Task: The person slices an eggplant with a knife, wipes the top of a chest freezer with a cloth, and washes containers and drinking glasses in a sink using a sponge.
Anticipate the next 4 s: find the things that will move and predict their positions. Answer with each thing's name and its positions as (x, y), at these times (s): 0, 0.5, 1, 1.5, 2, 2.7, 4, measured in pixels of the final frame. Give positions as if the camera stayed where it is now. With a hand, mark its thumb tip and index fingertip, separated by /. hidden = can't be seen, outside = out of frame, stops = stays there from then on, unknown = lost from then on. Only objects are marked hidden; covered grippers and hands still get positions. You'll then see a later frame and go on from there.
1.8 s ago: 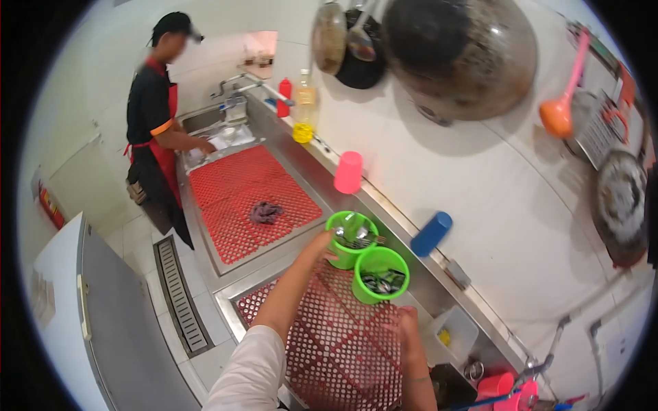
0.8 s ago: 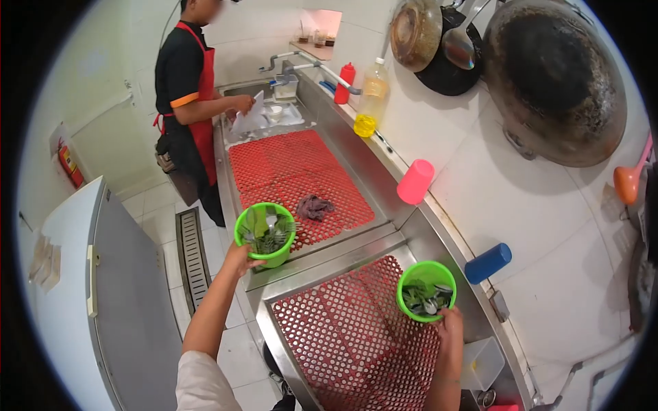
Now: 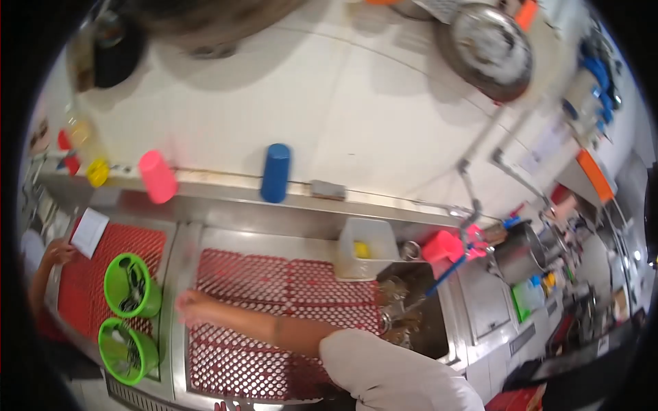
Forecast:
small metal drain strainer: (410, 251) (410, 251) (409, 251) (418, 310) (424, 320) (396, 269) (399, 249)
tall pink plastic cup: (441, 248) (441, 248) (441, 248) (441, 248) (441, 248) (441, 248) (483, 270)
left hand: outside/(219, 406) (380, 345)/(379, 334) (430, 328)/(426, 323) (449, 329)/(449, 323) (434, 346)/(436, 336) (423, 340)/(421, 333) (412, 340)/(412, 332)
right hand: (176, 304)/(176, 302) (420, 295)/(417, 295) (422, 264)/(420, 259) (437, 313)/(434, 311) (443, 309)/(438, 312) (413, 275)/(413, 272) (502, 273)/(505, 268)

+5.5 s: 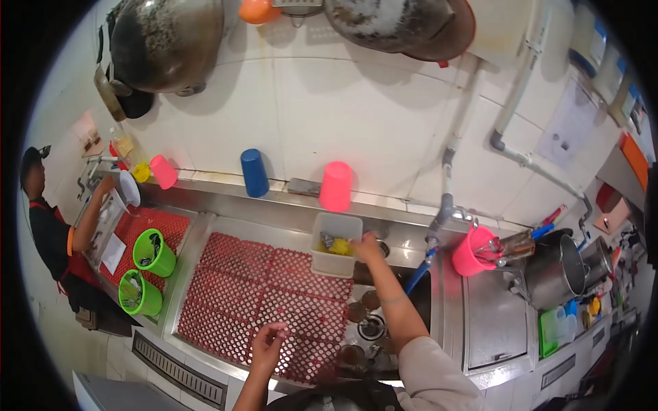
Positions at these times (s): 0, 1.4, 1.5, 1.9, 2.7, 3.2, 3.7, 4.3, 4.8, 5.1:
translucent square tub with perforated base: (336, 239) (394, 311) (392, 315) (388, 322) (370, 309) (364, 328) (394, 331) (386, 292) (376, 294) (378, 307)
translucent square plastic tub: (332, 259) (389, 326) (387, 329) (385, 330) (374, 321) (374, 341) (395, 342) (376, 332) (438, 281) (424, 267)
yellow sponge: (339, 247) (393, 311) (386, 318) (389, 329) (396, 351) (387, 317) (436, 314) (386, 302) (377, 304) (384, 318)
steel wool scourer: (327, 240) (382, 308) hidden hidden hidden hidden hidden (384, 289) (377, 291) (378, 306)
left hand: (283, 333)/(284, 327) (378, 320)/(382, 309) (378, 325)/(381, 311) (369, 335)/(374, 312) (352, 343)/(367, 327) (354, 360)/(347, 334) (381, 342)/(381, 330) (376, 306)/(373, 294) (370, 311)/(369, 299) (369, 321)/(371, 310)
right hand: (359, 239)/(366, 233) (416, 317)/(421, 308) (397, 327)/(395, 316) (375, 325)/(375, 317) (398, 338)/(396, 338) (391, 303)/(387, 305) (430, 296)/(432, 302) (384, 323)/(388, 318) (454, 282)/(454, 286) (431, 278)/(429, 277)

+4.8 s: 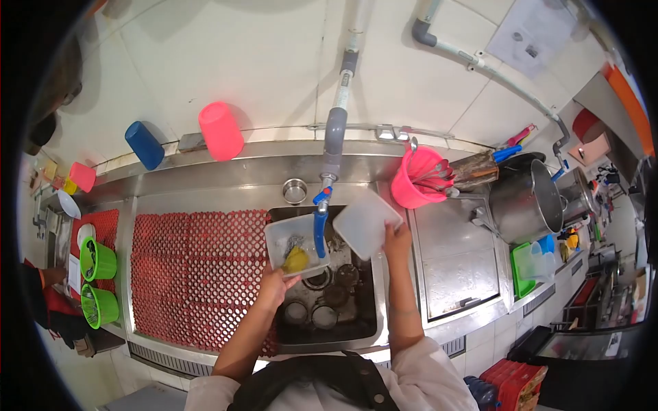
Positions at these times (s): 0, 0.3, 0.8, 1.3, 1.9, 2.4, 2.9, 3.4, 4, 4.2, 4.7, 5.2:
translucent square tub with perforated base: (296, 246) (302, 261) (318, 265) (324, 269) (322, 272) stops
translucent square plastic tub: (367, 223) (354, 203) (349, 208) stops
yellow sponge: (295, 260) (307, 276) (318, 279) (314, 280) (319, 287) stops
steel wool scourer: (293, 244) (298, 262) hidden hidden (317, 270) (317, 270) (317, 270) (317, 270) (317, 270) (317, 270) (317, 270) hidden
left hand: (284, 271)/(283, 255) (286, 283)/(288, 269) (303, 288)/(301, 267) (306, 290)/(301, 268) (300, 276)/(297, 260) (321, 255)/(327, 259) (281, 272)/(285, 267) (286, 299)/(290, 293) (282, 305)/(285, 298) (278, 308)/(282, 301) (268, 320)/(272, 311) (289, 307)/(288, 298)
right hand: (388, 223)/(389, 228) (364, 216)/(362, 215) (321, 251)/(318, 248) (312, 252)/(313, 259) (325, 265)/(326, 262) (304, 264)/(304, 257) (323, 265)/(319, 265) (308, 264)/(308, 263) (344, 229)/(353, 204) (320, 215)/(323, 188) (307, 203)/(327, 196) (349, 237)/(356, 225)

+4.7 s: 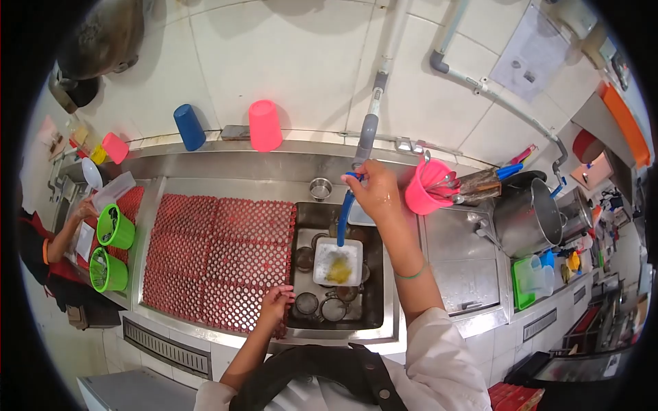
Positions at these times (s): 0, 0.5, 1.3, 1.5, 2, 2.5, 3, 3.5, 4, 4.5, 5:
translucent square tub with perforated base: (338, 262) (338, 262) (365, 281) (385, 242) (375, 188) (380, 192) stops
yellow sponge: (339, 271) (339, 271) (363, 287) (384, 245) (375, 196) (380, 200) hidden hidden hidden hidden hidden
white bottle cap: hidden hidden hidden hidden hidden hidden hidden (65, 126) (65, 126) (65, 126) (56, 138)
left hand: (287, 295)/(291, 288) (306, 287)/(306, 280) (343, 296)/(341, 281) (336, 295)/(340, 277) (311, 309)/(315, 297) (312, 310)/(317, 298) (304, 326)/(308, 314) (186, 372)/(183, 361) (131, 399)/(127, 393) (90, 348)/(90, 346) (64, 303)/(64, 300)
right hand: (346, 178)/(361, 175) (370, 222)/(376, 214) (388, 297)/(391, 295) (409, 256)/(407, 252) (394, 194)/(391, 191) (402, 197)/(407, 195) (338, 269)/(339, 271) (197, 321)/(202, 320) (95, 310)/(93, 299) (62, 216)/(61, 195) (67, 164)/(68, 149)

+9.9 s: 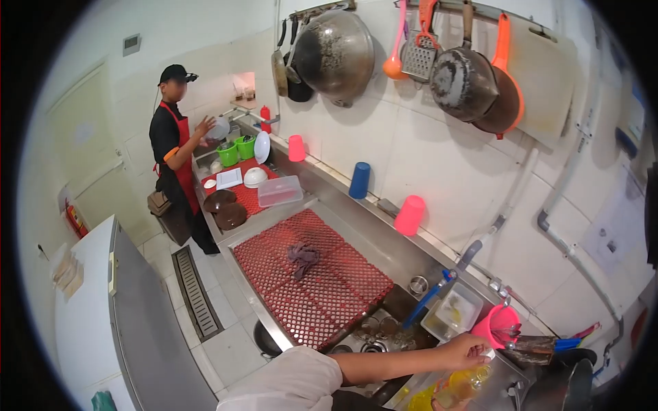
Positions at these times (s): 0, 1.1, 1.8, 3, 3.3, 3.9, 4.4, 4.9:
bottle of yellow dish soap: (452, 388) (440, 405) (440, 227) (459, 222) stops
white bottle cap: (488, 354) (476, 394) (482, 202) hidden hidden hidden hidden hidden
purple-grey cloth: (303, 259) (303, 259) (303, 259) (277, 249) (261, 251) (368, 404) hidden hidden
left hand: (483, 366)/(486, 356) (464, 400)/(487, 398) (291, 265)/(303, 249) (268, 246)/(273, 241) (264, 259)/(268, 253) (329, 330)/(341, 329) (337, 392)/(347, 398) (317, 351)/(330, 351)
right hand: (464, 393)/(460, 383) outside/(458, 395) (412, 215)/(456, 214) (339, 299)/(359, 293) (305, 293)/(309, 288) (372, 405)/(372, 398) unknown

